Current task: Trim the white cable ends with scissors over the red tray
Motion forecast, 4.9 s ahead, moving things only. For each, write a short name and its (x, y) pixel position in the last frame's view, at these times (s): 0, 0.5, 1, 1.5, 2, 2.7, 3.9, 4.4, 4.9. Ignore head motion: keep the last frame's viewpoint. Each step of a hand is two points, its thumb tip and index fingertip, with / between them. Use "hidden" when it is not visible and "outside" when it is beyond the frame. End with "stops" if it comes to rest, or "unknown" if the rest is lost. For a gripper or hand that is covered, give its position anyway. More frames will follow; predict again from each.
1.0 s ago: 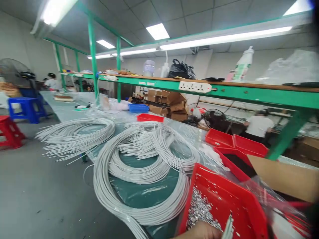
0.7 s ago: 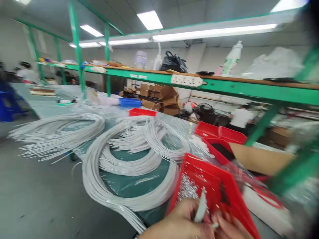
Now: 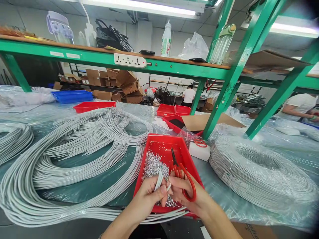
red-handled scissors: (180, 173) (184, 173) (183, 175) (181, 173) (175, 174) (178, 174) (179, 162) (184, 190) (186, 194)
bundle of white cables: (159, 183) (158, 179) (157, 178) (159, 179) (156, 180) (158, 177) (161, 176) (159, 174) (160, 177)
left hand: (170, 183)/(170, 196) (171, 183)/(167, 185) (170, 180)/(167, 184) (170, 183)/(168, 191) (169, 187)/(167, 189) (168, 183)/(167, 192) (166, 178)/(170, 185) (169, 176)/(167, 177) (169, 177)/(165, 179)
right hand: (169, 176)/(176, 186) (170, 176)/(175, 187) (164, 181)/(168, 187) (167, 177)/(170, 186) (166, 173)/(174, 191) (165, 176)/(170, 181) (174, 169)/(174, 162) (186, 204)/(177, 187) (188, 207)/(178, 184)

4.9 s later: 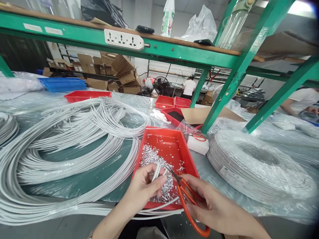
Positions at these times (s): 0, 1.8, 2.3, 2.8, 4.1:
red-handled scissors: (184, 193) (183, 177) hidden hidden (184, 192)
bundle of white cables: (157, 175) (153, 176) (152, 171) (151, 166) (153, 172)
left hand: (167, 176)/(163, 176) (168, 178)/(164, 192) unknown
right hand: (187, 207)/(177, 181) (164, 185)/(172, 183) unknown

